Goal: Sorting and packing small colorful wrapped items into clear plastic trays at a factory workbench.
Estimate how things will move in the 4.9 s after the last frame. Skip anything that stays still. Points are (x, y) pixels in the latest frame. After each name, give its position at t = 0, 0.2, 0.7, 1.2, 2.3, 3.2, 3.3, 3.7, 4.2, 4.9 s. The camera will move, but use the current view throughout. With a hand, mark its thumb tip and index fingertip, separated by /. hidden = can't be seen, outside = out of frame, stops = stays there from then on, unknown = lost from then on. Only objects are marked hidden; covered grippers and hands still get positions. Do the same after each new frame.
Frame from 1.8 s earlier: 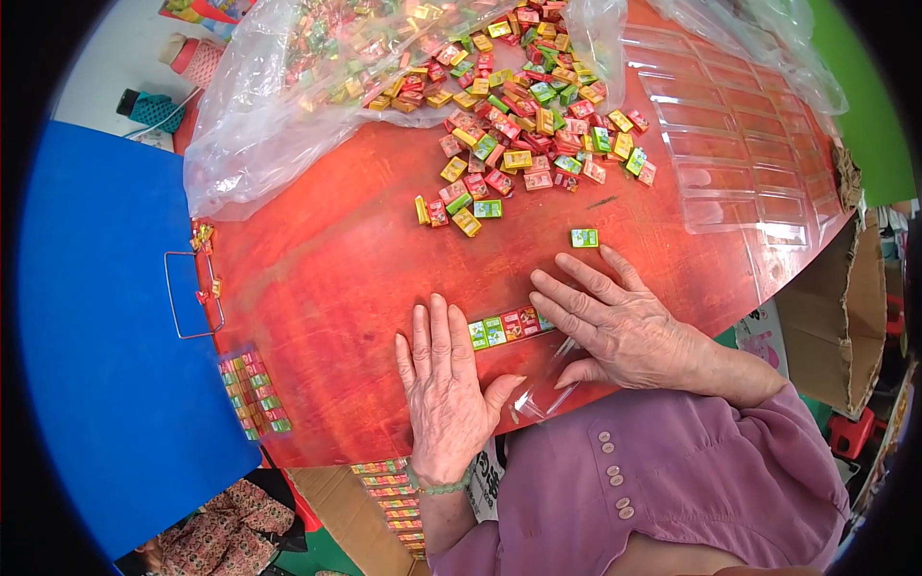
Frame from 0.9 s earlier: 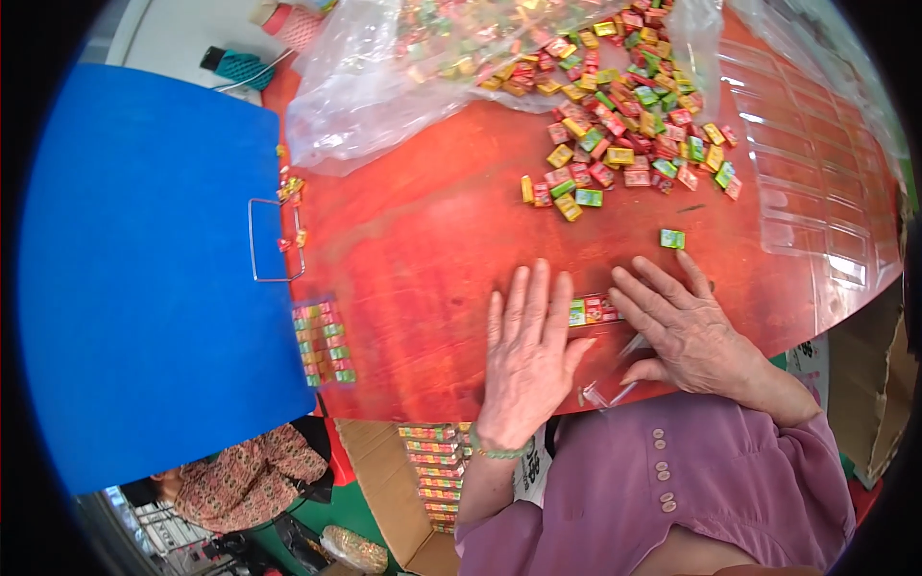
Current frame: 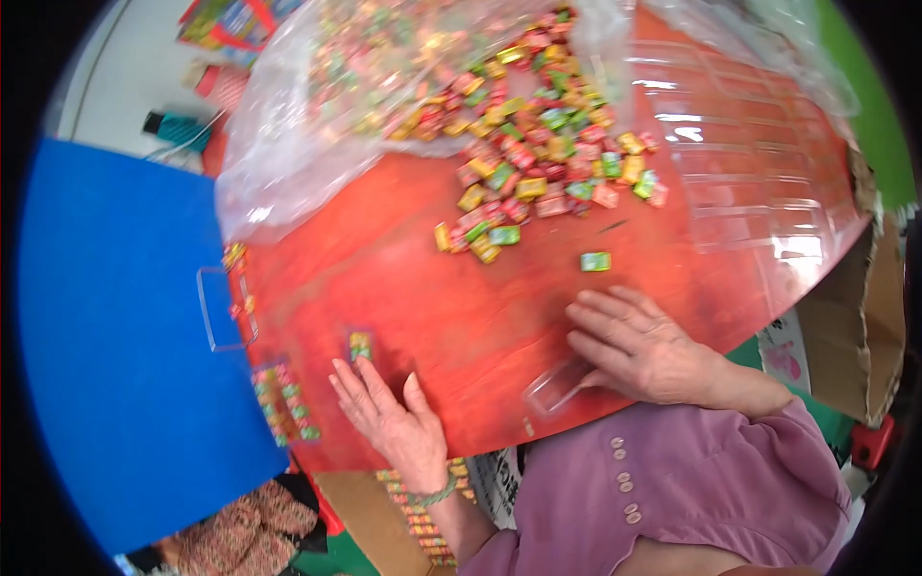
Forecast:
clear plastic tray of candies: (367, 376) (350, 379) (342, 383) stops
left hand: (405, 380)/(352, 362) (399, 368)/(352, 347) (440, 356)/(389, 324) (499, 293)/(481, 246) (503, 294)/(476, 246) (497, 300)/(476, 277) (497, 301)/(476, 280) (499, 306)/(485, 270) stops
right hand: (589, 383)/(574, 331) (572, 390)/(559, 352) (534, 361)/(514, 329) (591, 236)/(597, 184) (595, 292)/(590, 265) (578, 298)/(557, 265) (578, 298)/(554, 265) (573, 286)/(541, 261) (558, 310)/(537, 281) (545, 297)/(528, 292)

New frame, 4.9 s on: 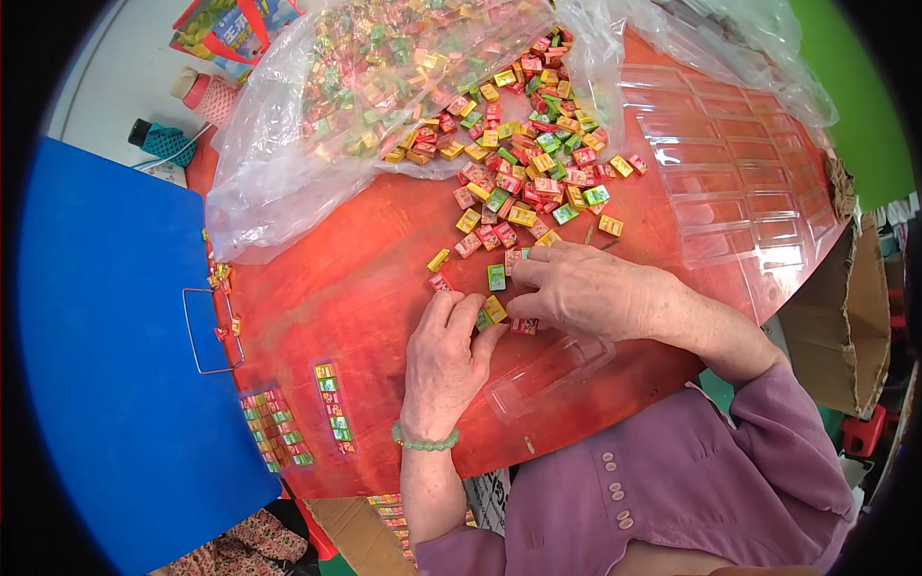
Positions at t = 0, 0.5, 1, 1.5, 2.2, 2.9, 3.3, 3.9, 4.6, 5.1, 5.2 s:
row of wrapped candies: (491, 312) (483, 314) (489, 310) (497, 313) (496, 313) (509, 309) (513, 306) (490, 315) stops
left hand: (493, 327)/(479, 296) (481, 327)/(470, 300) (491, 330)/(477, 292) (492, 332)/(482, 302) (500, 329)/(481, 296) (510, 324)/(499, 290) (511, 324)/(500, 291) (484, 327)/(476, 301) (483, 332)/(468, 292) (482, 335)/(469, 296) (484, 335)/(474, 298)
right hand: (540, 316)/(522, 312) (531, 335)/(523, 312) (524, 320)/(515, 292) (510, 332)/(503, 300) (512, 262)/(486, 241) (566, 310)/(544, 293) (569, 305)/(551, 281) (517, 324)/(516, 303) (533, 274)/(519, 249) (543, 316)/(522, 278) (534, 318)/(514, 281)

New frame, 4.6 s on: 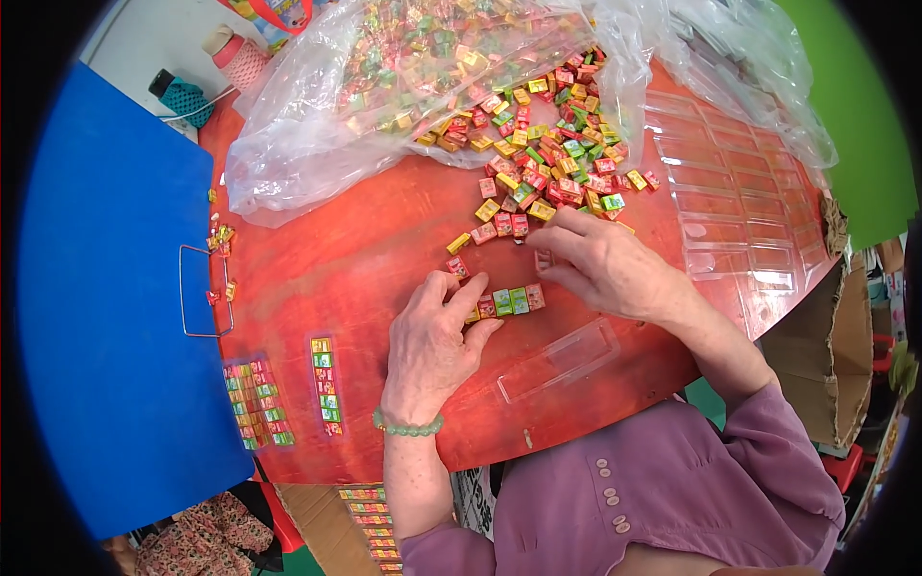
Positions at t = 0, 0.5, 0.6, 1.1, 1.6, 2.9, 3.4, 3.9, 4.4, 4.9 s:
clear plastic tray: (558, 361) (558, 361) (558, 361) (558, 361) (558, 361) (555, 364) (553, 364) (400, 362) (370, 372) (370, 372)
row of wrapped candies: (501, 302) (507, 302) (507, 304) (505, 297) (541, 363) (552, 364) (551, 364) (399, 361) (370, 372) (370, 372)
left hand: (490, 323)/(480, 281) (489, 326)/(480, 285) (490, 326)/(485, 288) (488, 316)/(485, 288) (522, 383)/(517, 352) (562, 423)/(515, 362) (529, 407)/(507, 368) (426, 397)/(393, 381) (505, 316)/(497, 276) (535, 283)/(552, 239)
right hand: (547, 269)/(536, 243) (550, 313)/(534, 273) (541, 314)/(527, 275) (530, 307)/(520, 279) (565, 373)/(555, 344) (594, 407)/(578, 341) (594, 349)/(586, 293) (595, 287)/(588, 263) (590, 266)/(590, 244) (571, 269)/(574, 241)

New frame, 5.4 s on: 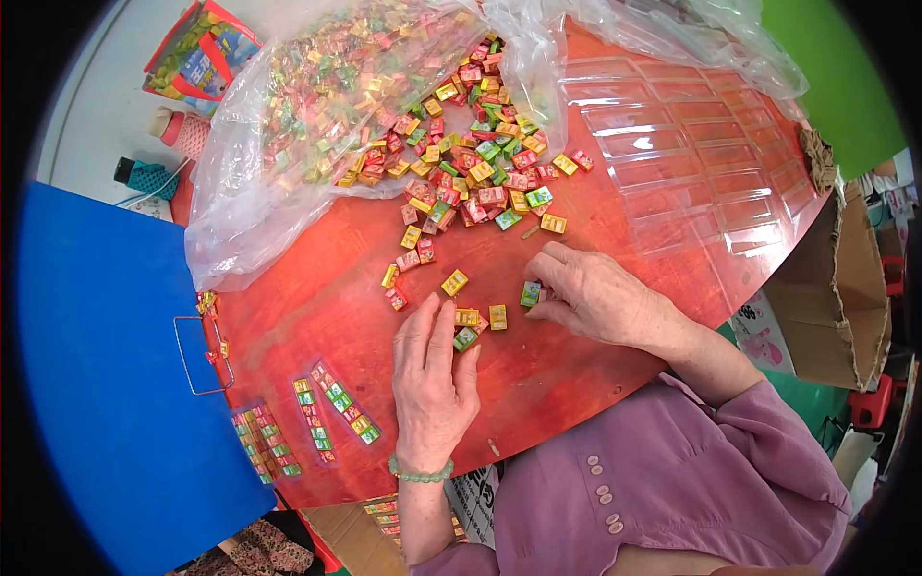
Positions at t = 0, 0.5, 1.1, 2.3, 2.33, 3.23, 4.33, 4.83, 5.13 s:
row of wrapped candies: (464, 333) (468, 345) (466, 357) (464, 355) (464, 354) (467, 358) (481, 343) (496, 339) (501, 341)
left hand: (470, 349)/(451, 305) (464, 334)/(446, 309) (486, 367)/(449, 346) (467, 364)/(450, 338) (468, 366)/(450, 342) (477, 368)/(456, 346) (489, 355)/(473, 340) (506, 354)/(483, 324) (506, 354)/(485, 328)
right hand: (537, 316)/(541, 282) (528, 302)/(543, 273) (540, 311)/(550, 289) (535, 299)/(506, 272) (536, 300)/(509, 272) (510, 316)/(502, 291) (507, 331)/(477, 301) (524, 343)/(503, 306) (525, 345)/(509, 315)

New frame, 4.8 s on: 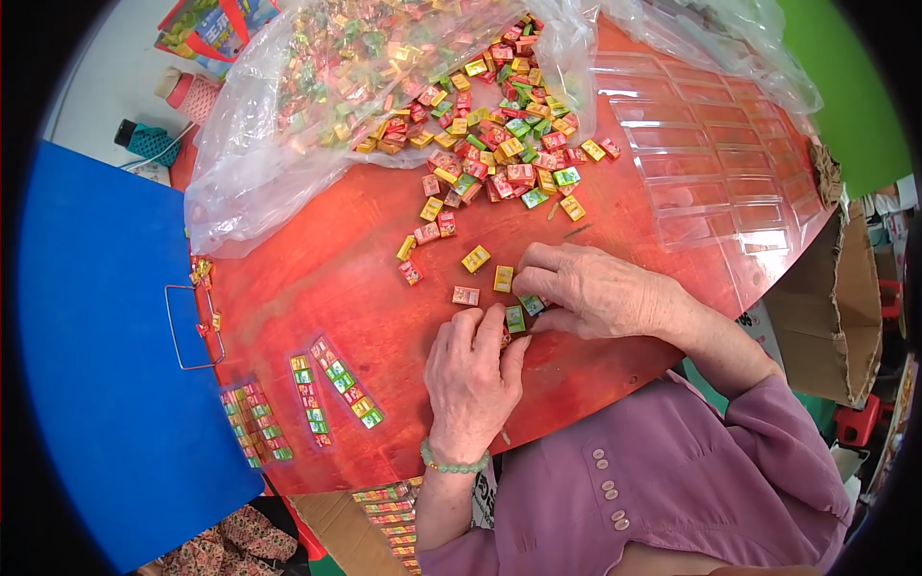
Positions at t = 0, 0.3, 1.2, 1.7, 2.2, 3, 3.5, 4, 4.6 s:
row of wrapped candies: (511, 321) (517, 324) (499, 335) (502, 334) (504, 331) (481, 339) (500, 334) (497, 328) (541, 397)
left hand: (520, 338)/(499, 305) (520, 338)/(502, 309) (496, 354)/(480, 326) (500, 352)/(481, 327) (499, 350)/(483, 328) (475, 355)/(457, 333) (495, 360)/(473, 319) (494, 348)/(480, 317) (541, 410)/(534, 386)
right hand: (539, 327)/(521, 288) (541, 330)/(526, 298) (523, 331)/(506, 292) (510, 294)/(479, 270) (503, 305)/(482, 287) (516, 342)/(511, 323) (544, 341)/(529, 304) (525, 336)/(515, 308) (578, 400)/(565, 378)

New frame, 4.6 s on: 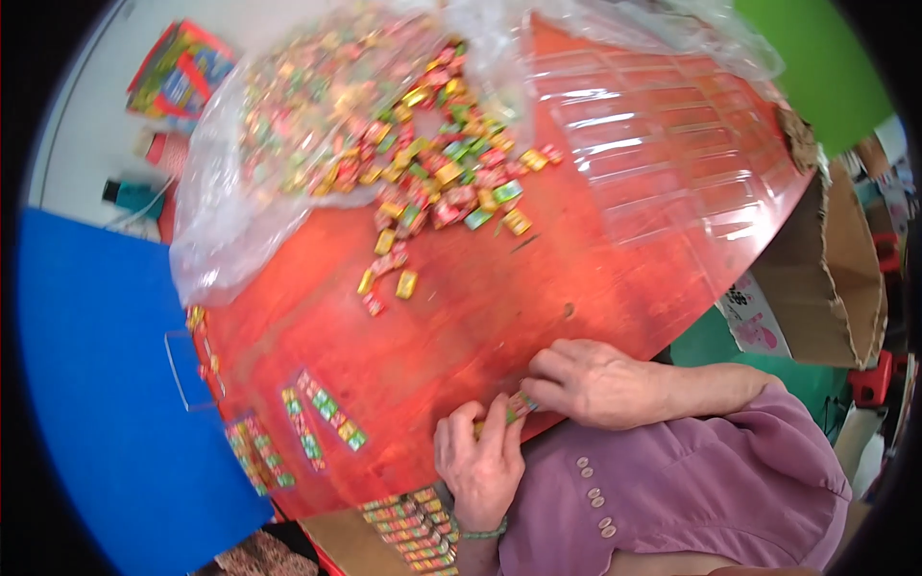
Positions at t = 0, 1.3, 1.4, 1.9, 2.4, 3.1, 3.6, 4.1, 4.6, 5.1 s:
clear plastic tray: (655, 223) (655, 223) (655, 223) (655, 223) (639, 231) (597, 270) (506, 345) (379, 392) (335, 381) (332, 401)
row of wrapped candies: (513, 409) (643, 229) (644, 227) (642, 223) (632, 238) (603, 269) (518, 340) (391, 384) (345, 374) (344, 393)
left hand: (517, 421)/(505, 399) (638, 249)/(631, 222) (641, 242)/(633, 215) (638, 247)/(627, 209) (610, 290)/(599, 247) (619, 347)/(591, 271) (526, 377)/(501, 338) (414, 406)/(377, 390) (377, 396)/(331, 389) (381, 418)/(336, 411)
right hand: (550, 409)/(534, 388) (657, 253)/(659, 219) (659, 246)/(660, 213) (661, 240)/(662, 208) (661, 264)/(664, 224) (641, 283)/(630, 255) (567, 355)/(535, 329) (495, 369)/(466, 350) (480, 371)/(458, 361) (348, 375)/(336, 349)

